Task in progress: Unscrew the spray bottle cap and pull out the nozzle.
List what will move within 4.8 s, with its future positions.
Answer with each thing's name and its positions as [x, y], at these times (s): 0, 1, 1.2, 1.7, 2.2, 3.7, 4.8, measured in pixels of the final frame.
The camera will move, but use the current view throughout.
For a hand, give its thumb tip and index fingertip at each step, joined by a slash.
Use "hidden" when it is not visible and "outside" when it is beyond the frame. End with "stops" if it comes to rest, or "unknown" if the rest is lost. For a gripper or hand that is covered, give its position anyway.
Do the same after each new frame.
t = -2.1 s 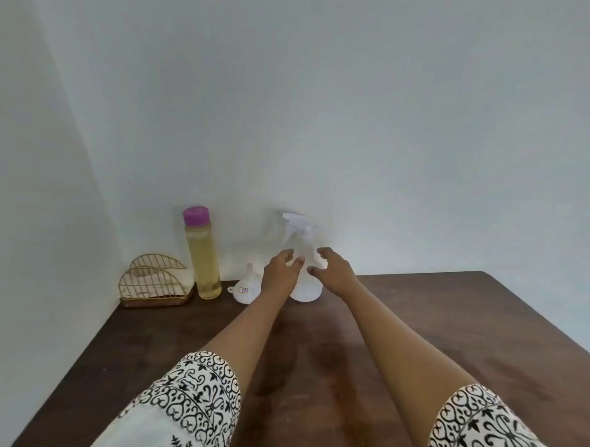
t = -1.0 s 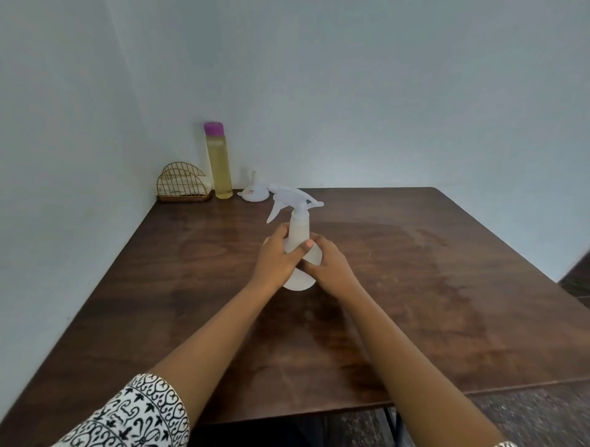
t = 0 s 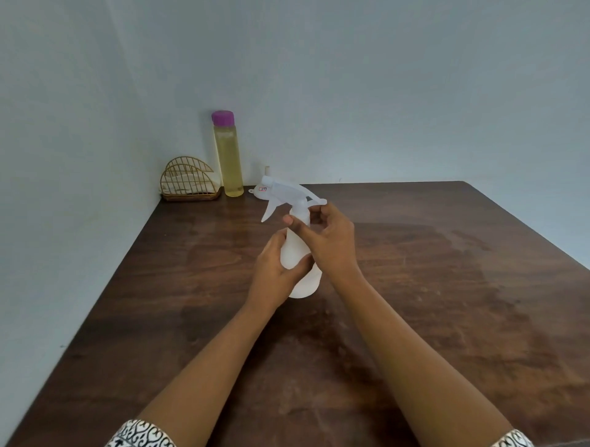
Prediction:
right hand: [285, 216]/[300, 207] [304, 213]/[294, 211] [292, 216]/[301, 203] [292, 217]/[304, 210] [300, 212]/[298, 209] [293, 216]/[302, 210] [292, 215]/[302, 206]

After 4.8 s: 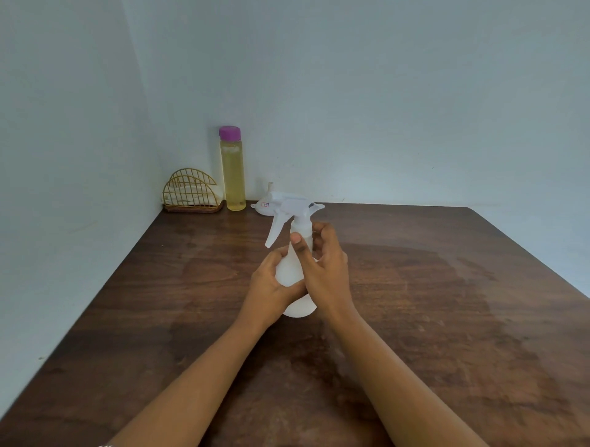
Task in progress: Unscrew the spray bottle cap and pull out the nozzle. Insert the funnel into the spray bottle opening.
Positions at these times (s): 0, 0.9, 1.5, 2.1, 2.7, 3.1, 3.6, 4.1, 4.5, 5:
translucent white spray bottle: [297, 279] [301, 281] [301, 280] [301, 279] [304, 279] [304, 281] [302, 279] [293, 265] [292, 260] [295, 266]
white trigger nozzle with tube: [297, 208] [351, 98] [370, 56] [410, 165] [380, 256] [381, 268] [375, 273] stops
white plastic funnel: [267, 204] [267, 204] [267, 204] [267, 204] [267, 204] [267, 204] [267, 204] [267, 204] [266, 203] [288, 192]
left hand: [316, 278]/[298, 249] [320, 279]/[297, 249] [322, 282]/[307, 245] [321, 281]/[306, 247] [322, 279]/[307, 247] [325, 282]/[306, 249] [322, 288]/[300, 250] [315, 277]/[286, 241] stops
right hand: [291, 233]/[302, 224] [334, 122]/[333, 130] [359, 82]/[353, 92] [409, 179]/[408, 188] [388, 271]/[383, 274] [390, 277]/[404, 279] [359, 243]/[380, 231] [287, 207]/[295, 196] [261, 197]/[268, 191] [292, 184]/[299, 186]

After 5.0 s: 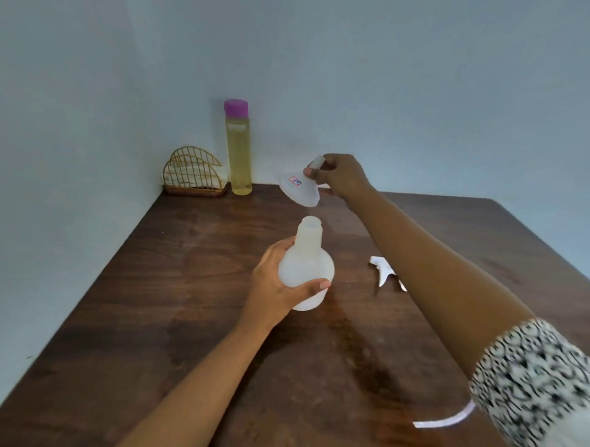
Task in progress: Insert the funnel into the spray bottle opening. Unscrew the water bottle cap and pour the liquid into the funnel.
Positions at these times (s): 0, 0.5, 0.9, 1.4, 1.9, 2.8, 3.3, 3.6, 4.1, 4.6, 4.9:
translucent white spray bottle: [306, 268] [312, 288] [312, 288] [312, 288] [312, 288] [312, 288] [308, 286] [320, 315] [319, 297] stops
white plastic funnel: [301, 185] [345, 184] [316, 194] [346, 186] [334, 186] [320, 205] [320, 208] [334, 233] [341, 240] stops
left hand: [330, 282]/[300, 237] [306, 184]/[300, 164] [283, 173]/[286, 162] [320, 181]/[319, 157] [329, 186]/[317, 151] [314, 218]/[293, 174] [306, 293]/[299, 254] [316, 328]/[305, 279] [206, 264]/[199, 242] [192, 258]/[180, 237] [193, 257]/[180, 236]
right hand: [304, 172]/[311, 174] [349, 183]/[358, 160] [361, 254]/[362, 181] [359, 182]/[357, 177] [345, 201]/[363, 157] [322, 233]/[346, 178] [311, 298]/[320, 254] [323, 334]/[330, 279] [250, 386]/[247, 383] [224, 171]/[252, 157] [226, 164]/[249, 158]

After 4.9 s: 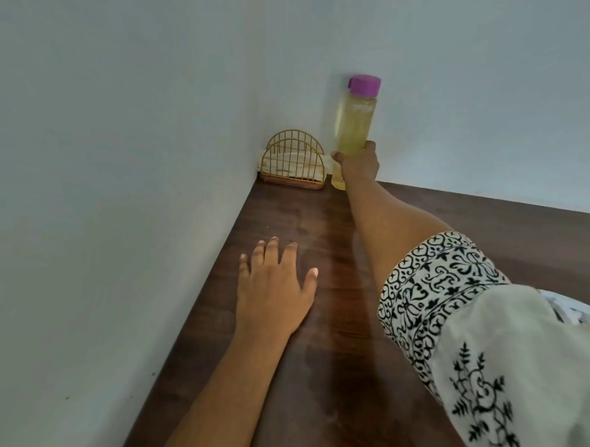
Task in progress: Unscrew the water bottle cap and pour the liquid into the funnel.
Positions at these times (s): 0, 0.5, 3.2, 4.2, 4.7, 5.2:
tall clear water bottle: [353, 139] [363, 197] hidden hidden hidden hidden
purple screw cap: [364, 86] [376, 120] hidden hidden hidden hidden
left hand: [314, 263]/[293, 235] [312, 267]/[293, 242] outside outside outside unknown
right hand: [334, 151]/[358, 147] [331, 210]/[359, 196] unknown

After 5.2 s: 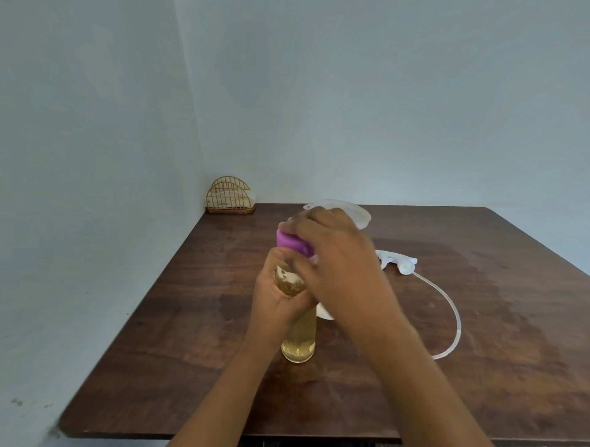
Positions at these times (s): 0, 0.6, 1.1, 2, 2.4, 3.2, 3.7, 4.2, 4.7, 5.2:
white plastic funnel: [345, 212] [345, 212] [345, 212] [345, 212] [345, 212] [345, 212] [345, 212] [345, 212] [355, 198] [353, 188]
tall clear water bottle: [298, 309] [299, 308] [299, 308] [299, 308] [299, 308] [335, 305] [341, 303] [336, 301] [370, 287] [412, 224]
purple screw cap: [296, 240] [298, 241] [299, 237] [301, 239] [298, 235] [473, 284] [464, 301] stops
left hand: [325, 280]/[311, 249] [327, 282]/[307, 244] [329, 285]/[304, 249] [330, 283]/[307, 251] [330, 283]/[308, 250] [369, 290]/[342, 254] [366, 295]/[340, 257] [287, 204]/[291, 206] [314, 198]/[323, 198] [309, 202]/[319, 197]
right hand: [282, 246]/[284, 230] [274, 245]/[282, 227] [266, 236]/[300, 216] [288, 248]/[268, 203] [271, 248]/[288, 225] [454, 296]/[470, 276] [445, 279]/[473, 252] [307, 306]/[335, 264] [341, 285]/[367, 256] [385, 232]/[404, 200]

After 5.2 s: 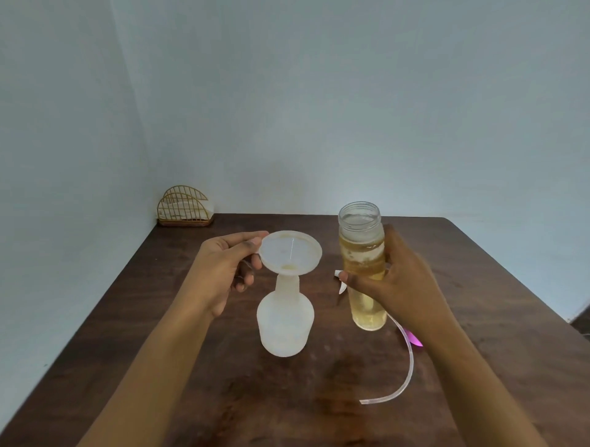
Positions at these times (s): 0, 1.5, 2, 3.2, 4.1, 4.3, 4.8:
tall clear water bottle: [364, 269] [354, 240] [366, 237] [372, 234] stops
right hand: [336, 277]/[357, 241] [349, 262]/[338, 212] [356, 254]/[337, 211] [371, 255]/[343, 213] [370, 251]/[342, 213] stops

